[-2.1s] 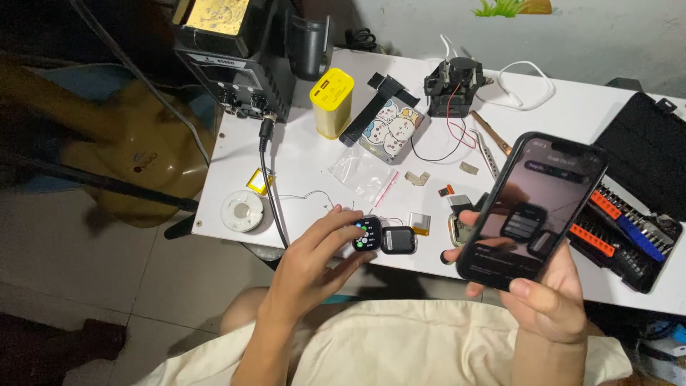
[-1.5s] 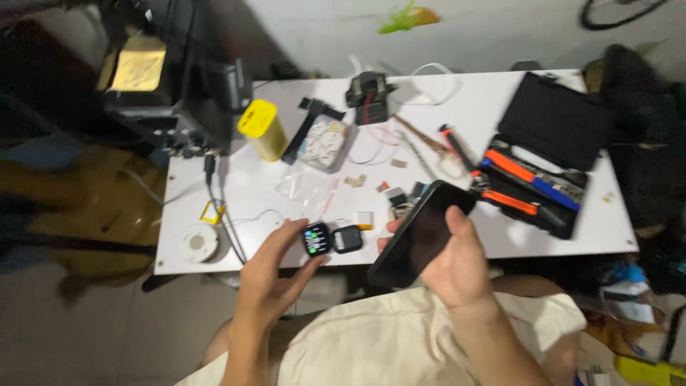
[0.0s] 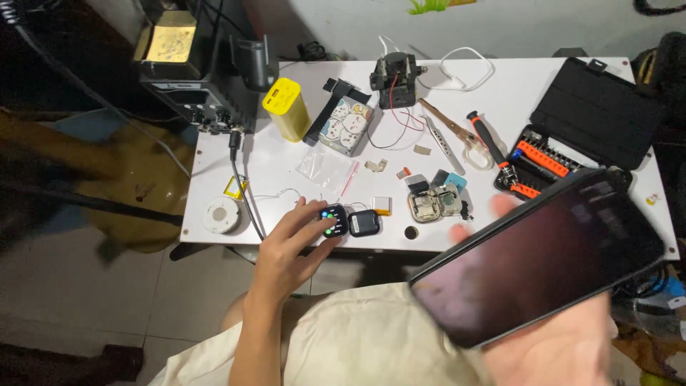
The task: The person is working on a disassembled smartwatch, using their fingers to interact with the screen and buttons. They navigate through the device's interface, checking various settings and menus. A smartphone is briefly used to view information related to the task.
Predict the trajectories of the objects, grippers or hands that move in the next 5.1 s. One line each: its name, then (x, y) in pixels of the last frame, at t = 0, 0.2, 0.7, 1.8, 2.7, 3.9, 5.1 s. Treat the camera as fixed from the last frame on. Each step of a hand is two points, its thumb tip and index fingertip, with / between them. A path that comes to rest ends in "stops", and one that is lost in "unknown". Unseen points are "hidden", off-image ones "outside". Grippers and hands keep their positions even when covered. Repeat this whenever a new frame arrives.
black smartphone: (536, 261) (572, 237) (557, 214) (490, 201) (495, 195) (569, 138) (569, 138)
smartwatch with lit screen: (333, 221) (332, 221) (329, 224) (328, 224) (338, 218) (324, 210) (326, 209)
left hand: (338, 239)/(333, 220) (337, 239)/(334, 220) (335, 242)/(329, 219) (333, 242)/(324, 210) (341, 237)/(328, 202) (331, 229)/(317, 186) (334, 226)/(322, 190)
right hand: (611, 314)/(555, 216) (667, 354)/(605, 186) (646, 291)/(581, 167) (559, 184)/(518, 151) (568, 171)/(506, 145) (372, 234)/(356, 215) (357, 233)/(335, 218)

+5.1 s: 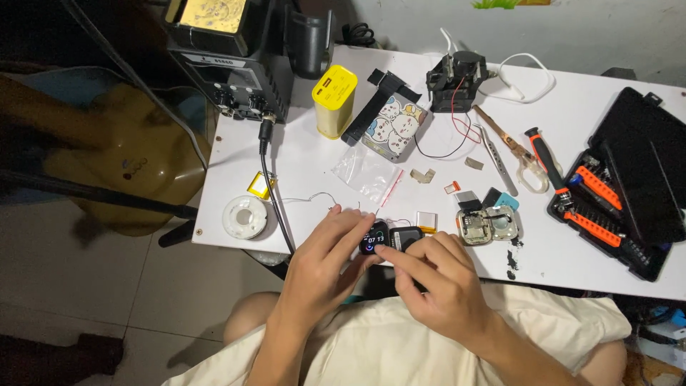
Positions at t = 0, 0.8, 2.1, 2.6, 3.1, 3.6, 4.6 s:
right hand: (401, 266)/(381, 249) (403, 263)/(387, 239) (399, 280)/(381, 248) (402, 280)/(381, 246) (401, 276)/(384, 237) (401, 274)/(382, 241) (398, 270)/(384, 241)

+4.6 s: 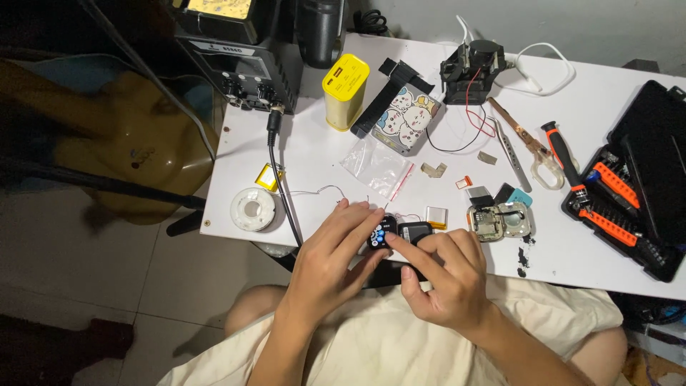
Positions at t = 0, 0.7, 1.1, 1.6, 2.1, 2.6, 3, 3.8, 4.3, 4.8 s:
left hand: (385, 253)/(381, 213) (386, 249)/(384, 211) (385, 249)/(384, 211) (384, 250)/(383, 212) (385, 249)/(383, 211) (377, 251)/(370, 214) (377, 257)/(374, 216) (378, 257)/(373, 216) (371, 257)/(373, 215) (378, 254)/(373, 214)
right hand: (405, 267)/(391, 237) (403, 268)/(385, 247) (402, 266)/(385, 244) (402, 267)/(387, 247) (400, 267)/(386, 246) (383, 274)/(372, 245) (386, 271)/(377, 232) (398, 266)/(387, 238) (387, 271)/(372, 243) (397, 268)/(387, 237)

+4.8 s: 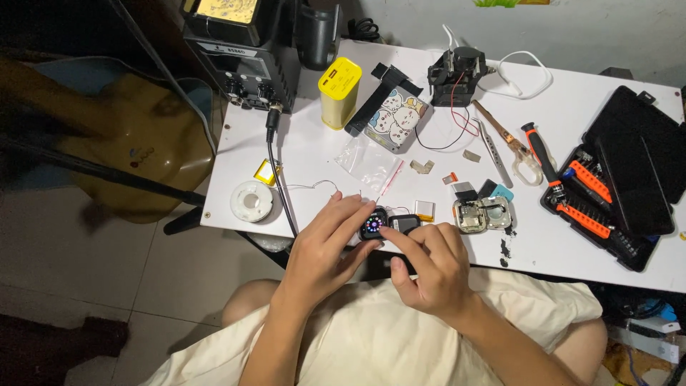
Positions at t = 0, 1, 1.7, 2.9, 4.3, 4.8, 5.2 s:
right hand: (394, 258)/(385, 229) (394, 255)/(380, 233) (392, 258)/(381, 235) (398, 258)/(389, 225) (393, 253)/(383, 225) (392, 230)/(383, 215) (381, 215)/(379, 205)

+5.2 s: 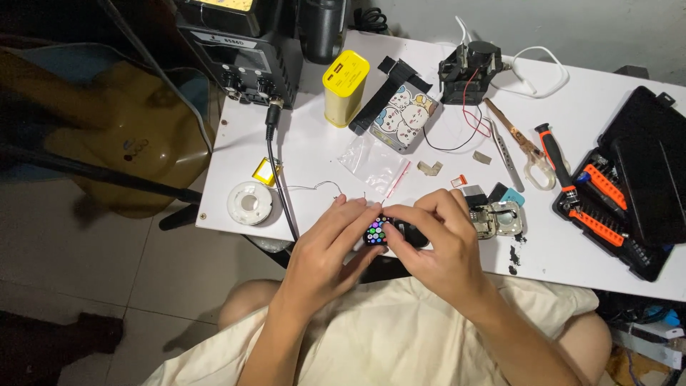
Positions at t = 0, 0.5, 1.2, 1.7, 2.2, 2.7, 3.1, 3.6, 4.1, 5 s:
right hand: (385, 219)/(382, 209) (387, 228)/(384, 232) (395, 219)/(391, 217) (396, 210)/(393, 209) stops

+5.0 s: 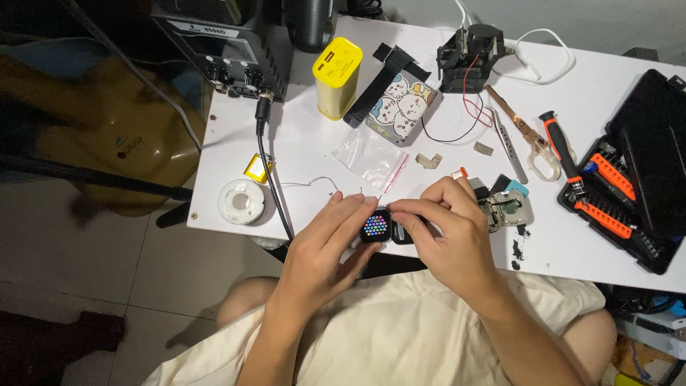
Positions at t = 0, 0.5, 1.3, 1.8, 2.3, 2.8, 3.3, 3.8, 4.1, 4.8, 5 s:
right hand: (392, 208)/(390, 207) (392, 204)/(391, 206) (416, 233)/(407, 218) (420, 243)/(401, 237) (426, 238)/(403, 219) (422, 237)/(400, 215) (421, 236)/(398, 213) (419, 236)/(397, 210) (419, 235)/(396, 209) (415, 235)/(397, 201) (413, 236)/(399, 203)

